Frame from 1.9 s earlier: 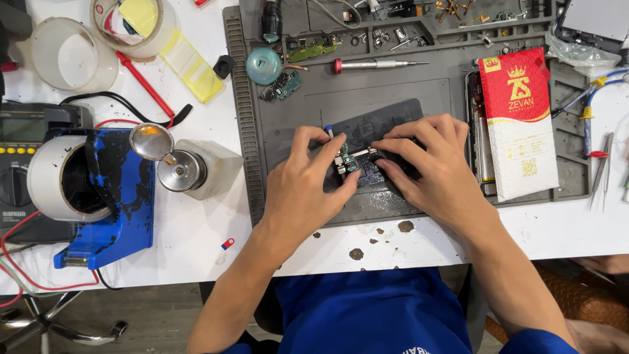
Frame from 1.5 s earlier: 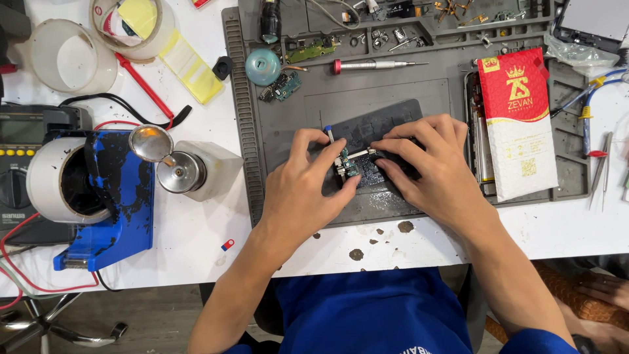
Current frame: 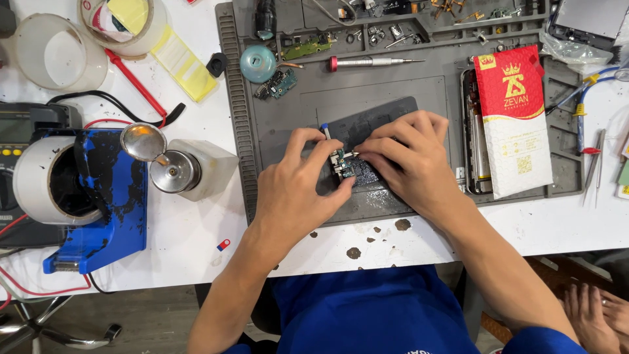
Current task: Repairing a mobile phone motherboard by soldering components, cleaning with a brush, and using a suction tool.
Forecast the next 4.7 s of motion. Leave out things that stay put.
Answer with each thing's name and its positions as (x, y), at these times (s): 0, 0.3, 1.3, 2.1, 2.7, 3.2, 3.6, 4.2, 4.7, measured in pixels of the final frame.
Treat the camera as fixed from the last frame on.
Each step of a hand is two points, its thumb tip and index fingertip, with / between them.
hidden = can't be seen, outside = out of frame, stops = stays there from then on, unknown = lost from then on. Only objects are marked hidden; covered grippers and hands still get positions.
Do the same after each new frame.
black PCB holder with metal spring clamp: (374, 145) (373, 145) (376, 143) (374, 145) (381, 147) (392, 144) (393, 148) (382, 147) (382, 147)
left hand: (347, 183)/(340, 149) (345, 185)/(338, 150) (347, 178)/(335, 150) (351, 186)/(337, 141) (383, 149)/(372, 141) (390, 151)/(379, 137) (382, 130)/(378, 137) (341, 106)/(388, 79) (262, 136)/(388, 147)
right hand: (361, 147)/(361, 151) (348, 149)/(351, 154) (420, 127)/(415, 124) (398, 136)/(385, 117) (382, 139)/(395, 117) (384, 138)/(395, 113) (392, 146)/(397, 111) (423, 147)/(437, 97) (465, 120)/(496, 55)

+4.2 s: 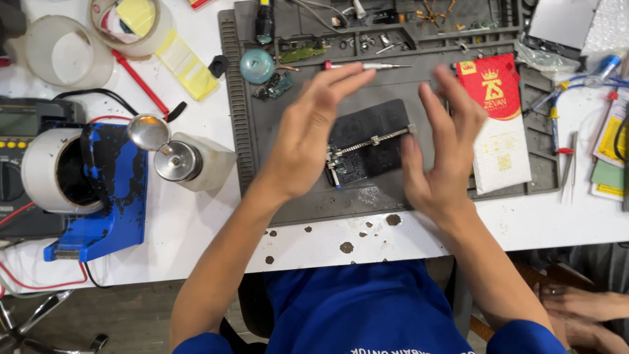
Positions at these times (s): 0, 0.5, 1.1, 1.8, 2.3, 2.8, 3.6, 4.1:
syringe-like tool with blue metal ends: (606, 68) (606, 68) (606, 68) (606, 68) outside (587, 45) (414, 94) (444, 111)
clear plastic cap: hidden hidden hidden hidden hidden hidden (346, 147) (326, 183)
left hand: (330, 97)/(374, 77) (258, 117)/(371, 131) (414, 309)/(416, 239) (441, 280)/(439, 238) (382, 265)/(376, 241) (186, 305)/(211, 241) (369, 147)/(352, 129) (331, 179)/(336, 183)
right hand: (407, 140)/(418, 93) (444, 114)/(469, 56) (527, 225)/(508, 246) (542, 157)/(561, 122) (600, 68)/outside (556, 199)/(601, 143) (517, 48)/(440, 72) (534, 64)/(490, 112)

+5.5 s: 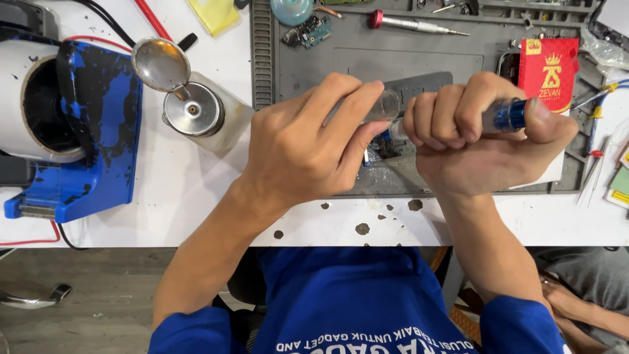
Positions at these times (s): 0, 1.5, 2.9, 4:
syringe-like tool with blue metal ends: (462, 122) (456, 132) (453, 149) (460, 135)
clear plastic cap: (383, 105) (381, 100) (377, 98) (372, 95)
left hand: (384, 115)/(373, 90) (383, 106)/(370, 90) (380, 103)/(368, 89) (380, 101)/(367, 81)
right hand: (534, 109)/(473, 139) (519, 133)/(463, 153) (515, 157)/(464, 170) (527, 150)/(469, 160)

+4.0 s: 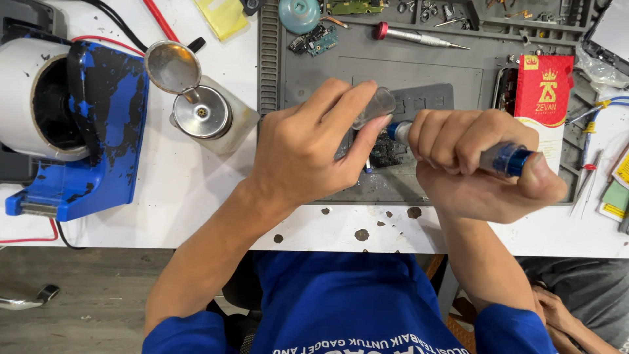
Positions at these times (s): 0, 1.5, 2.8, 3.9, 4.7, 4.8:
syringe-like tool with blue metal ends: (462, 148) (460, 130) (465, 131) (459, 149) (520, 125) (527, 121)
left hand: (384, 111)/(371, 92) (382, 110)/(369, 92) (381, 109)/(368, 91) (382, 107)/(370, 89) (390, 117)/(383, 93) (390, 117)/(385, 98)
right hand: (525, 163)/(468, 172) (518, 135)/(463, 148) (522, 135)/(467, 150) (515, 159)/(461, 173) outside/(564, 136) outside/(584, 133)

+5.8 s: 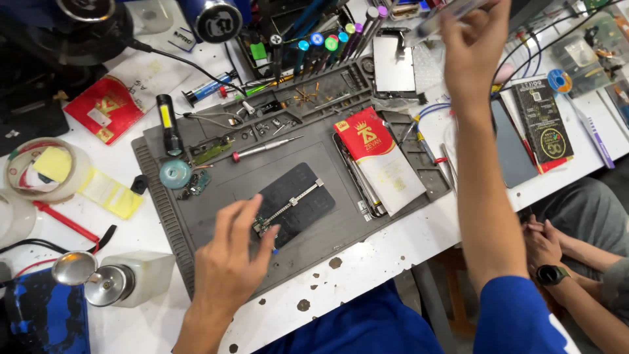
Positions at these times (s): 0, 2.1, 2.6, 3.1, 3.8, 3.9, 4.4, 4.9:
syringe-like tool with blue metal ends: (450, 14) (465, 40) (465, 40) hidden hidden hidden hidden hidden
black corded soldering iron: hidden hidden hidden (355, 227) (313, 244) (313, 243) (310, 241) (308, 244)
left hand: (276, 225)/(257, 199) (255, 260)/(270, 247) (249, 258)/(250, 245) (381, 342)/(376, 336) (343, 295)/(333, 314) (344, 296)/(334, 314) (349, 313)/(339, 330) (349, 312)/(338, 328)

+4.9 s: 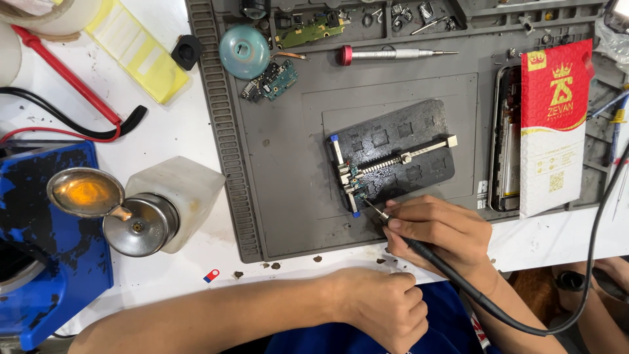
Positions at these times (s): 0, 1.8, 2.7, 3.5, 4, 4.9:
black PCB holder with metal spring clamp: (391, 156) (405, 165) (399, 161) stops
black corded soldering iron: (429, 254) (434, 222) (439, 260) (458, 258) (507, 292) (587, 253)
red and white ZEVAN package: (554, 127) (554, 127) (554, 127) (554, 127) (554, 127) (567, 147)
left hand: (415, 309)/(396, 319) (369, 238)/(341, 162) (360, 217)/(343, 154) (305, 288)/(303, 278) outside (537, 209)/(540, 155)
right hand: (383, 230)/(396, 230) (414, 219)/(422, 207) (394, 230)/(399, 230) (427, 231)/(436, 225) (490, 287)/(463, 259) (546, 208)/(616, 224)

